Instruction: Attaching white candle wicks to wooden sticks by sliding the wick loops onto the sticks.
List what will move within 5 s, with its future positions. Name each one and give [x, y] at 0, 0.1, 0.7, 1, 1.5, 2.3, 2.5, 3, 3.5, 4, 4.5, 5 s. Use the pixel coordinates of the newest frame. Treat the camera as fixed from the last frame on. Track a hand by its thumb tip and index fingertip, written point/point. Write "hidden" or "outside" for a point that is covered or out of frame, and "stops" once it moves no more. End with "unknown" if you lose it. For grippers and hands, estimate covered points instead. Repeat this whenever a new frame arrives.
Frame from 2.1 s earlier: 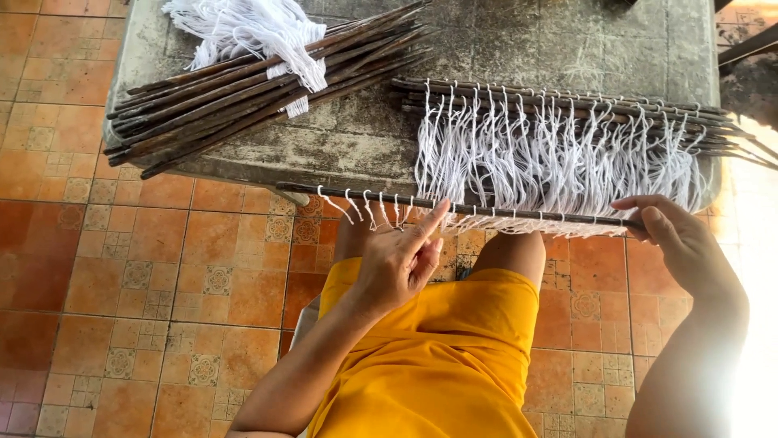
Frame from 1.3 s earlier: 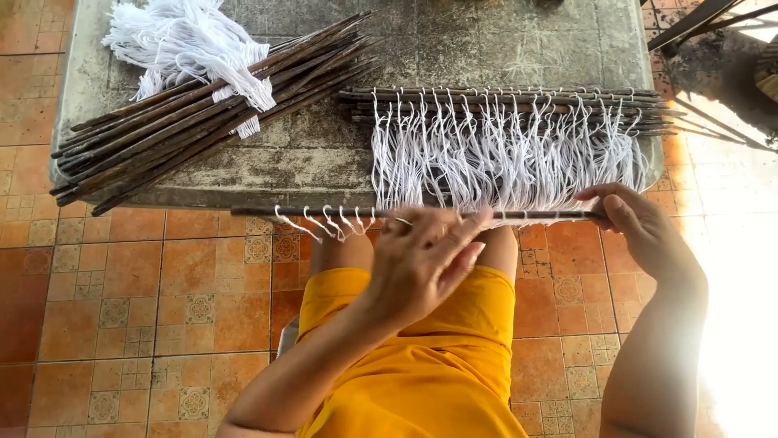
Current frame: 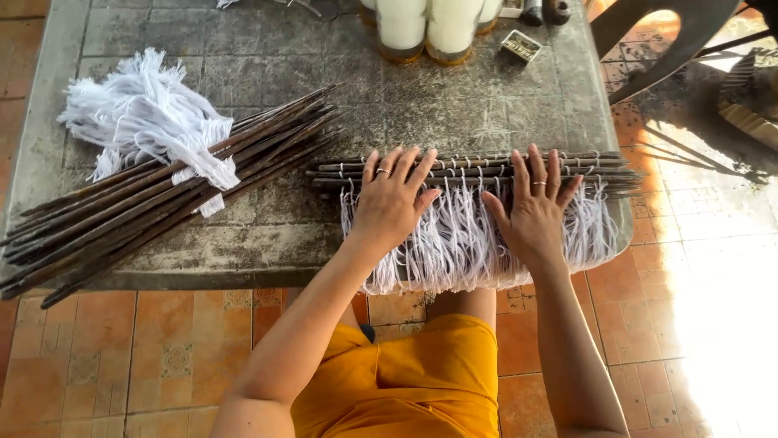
wooden stick with white wicks: hidden hidden [176, 218] [158, 222] [2, 342] [204, 243] [180, 263] [213, 249] [231, 243] [319, 267] [312, 255] [309, 234]
left hand: [438, 191]/[433, 153] [437, 190]/[432, 152] [199, 218]/[180, 203] [183, 216]/[169, 211] [66, 334]/[14, 348] [361, 383]/[371, 360] [384, 388]/[378, 346] [367, 345]/[370, 344] [348, 320]/[357, 321] [117, 314]/[130, 312] [329, 377]/[341, 357] [433, 342]/[438, 338]
right hand: [481, 197]/[515, 155] [480, 196]/[514, 153] [447, 190]/[478, 147] [311, 238]/[294, 192] [355, 326]/[350, 299] [426, 353]/[418, 337] [404, 359]/[397, 347] [420, 333]/[417, 314] [418, 324]/[418, 311] [484, 344]/[480, 337] [493, 365]/[496, 350] [492, 339]/[486, 320]

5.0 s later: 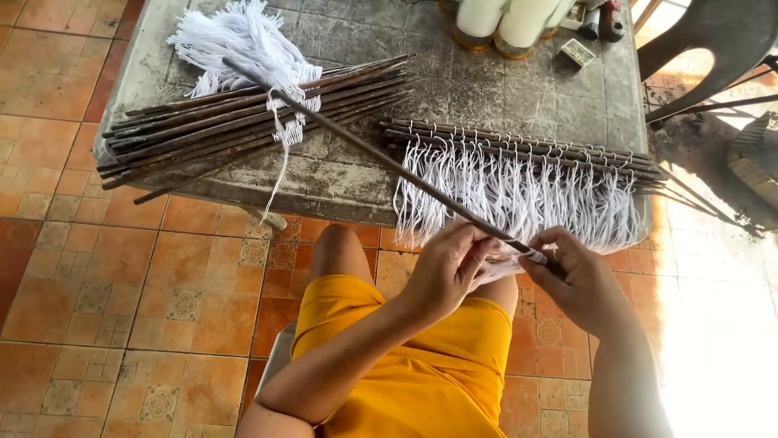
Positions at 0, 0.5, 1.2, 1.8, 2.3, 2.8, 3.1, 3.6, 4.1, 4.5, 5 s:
wooden stick with white wicks: [389, 163] [486, 198] [566, 195] outside outside outside outside outside outside outside outside
left hand: [497, 246]/[499, 248] [381, 115]/[392, 132] [488, 83]/[492, 74] outside unknown
right hand: [531, 271]/[529, 255] [627, 290]/[628, 287] [712, 288]/[709, 292] outside outside outside outside outside outside outside outside

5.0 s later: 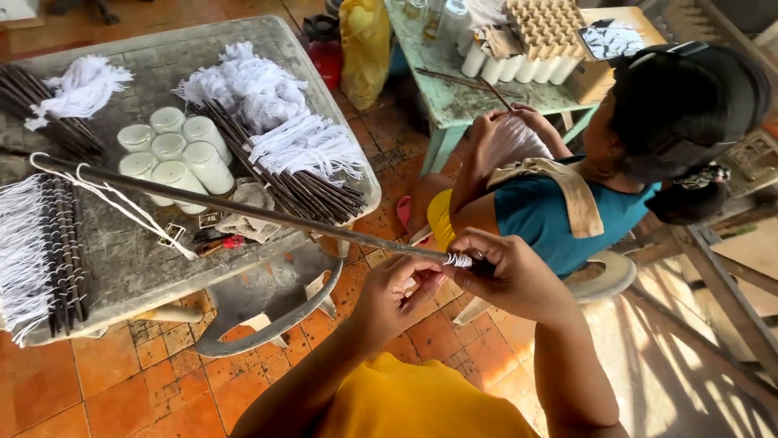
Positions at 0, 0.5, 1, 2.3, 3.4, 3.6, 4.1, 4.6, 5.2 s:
wooden stick with white wicks: [243, 209] [241, 187] [304, 214] [410, 192] [410, 141] [396, 168] [332, 229] [90, 290] [76, 305]
left hand: [442, 278]/[442, 265] [348, 227]/[355, 222] [194, 222]/[204, 224] [339, 177]/[339, 163] [342, 158]/[341, 143] [338, 186]/[350, 179] [192, 304]/[211, 288] [221, 353]/[224, 340] [137, 340]/[165, 332]
right hand: [450, 272]/[446, 262] [435, 240]/[428, 229] [439, 254]/[434, 252] [561, 213]/[554, 215] [567, 173]/[562, 170] [544, 185]/[541, 185] [471, 227]/[469, 227] [285, 293]/[301, 292] [268, 291]/[265, 287]

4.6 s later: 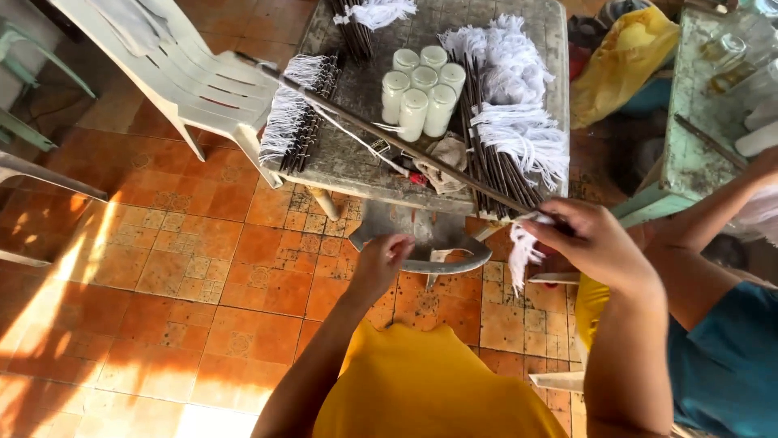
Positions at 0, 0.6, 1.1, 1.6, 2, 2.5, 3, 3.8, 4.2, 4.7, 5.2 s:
wooden stick with white wicks: [399, 142] [366, 148] [402, 178] [387, 155] [392, 143] [434, 161] [453, 191] [434, 207] [447, 208] [459, 214] [523, 244]
left hand: [412, 247]/[414, 239] [401, 196]/[417, 204] [319, 156]/[335, 160] [490, 254]/[496, 228] [507, 258]/[501, 238] [474, 225]/[485, 234] [389, 160]/[398, 162] [496, 299]/[500, 282] [455, 227]/[463, 238] [436, 205]/[442, 214] [492, 218]/[511, 193]
right hand: [526, 234]/[536, 242] [496, 225]/[491, 220] [516, 255]/[521, 265] [497, 246]/[497, 242] [501, 249]/[506, 250] [540, 273]/[541, 275] [555, 299]/[561, 302] [530, 300]/[529, 305] [537, 307]/[533, 310] [550, 312]/[553, 323] [649, 348]/[652, 353]

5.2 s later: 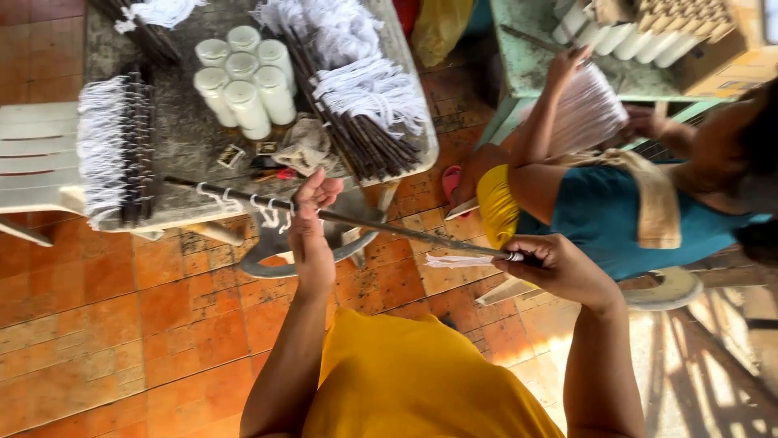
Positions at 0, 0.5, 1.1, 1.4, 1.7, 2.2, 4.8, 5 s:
wooden stick with white wicks: [350, 221] [484, 219] [503, 180] [498, 165] [496, 159] [497, 155] [392, 170] [405, 174]
left hand: [300, 211]/[319, 174] [460, 219]/[473, 189] [494, 170]/[504, 144] [490, 154]/[502, 128] [488, 146]/[501, 123] [490, 141]/[503, 120] [359, 165]/[384, 167] [376, 169]/[397, 161]
right hand: [499, 265]/[501, 269] [652, 239]/[649, 231] [670, 211]/[670, 206] [669, 199]/[668, 194] [665, 192]/[666, 187] [664, 189]/[667, 183] outside outside

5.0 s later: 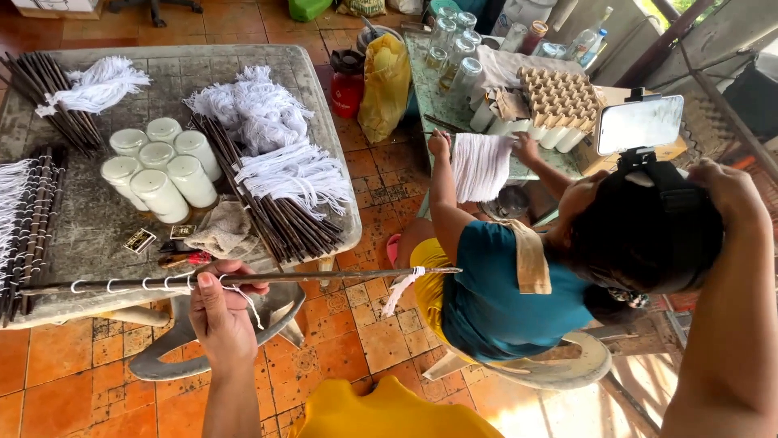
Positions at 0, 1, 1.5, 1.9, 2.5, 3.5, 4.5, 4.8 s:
wooden stick with white wicks: [243, 279] [257, 291] [242, 306] [236, 309] [168, 354] outside outside outside
left hand: [204, 278]/[238, 265] [226, 294]/[266, 325] [206, 312]/[251, 342] [200, 315]/[245, 345] [124, 365]/[163, 339] outside outside outside
right hand: [698, 165]/[686, 177] [687, 137]/[679, 131] [670, 132]/[672, 131] [666, 128]/[669, 128] [601, 132]/[589, 128] [5, 303]/[25, 303] outside outside

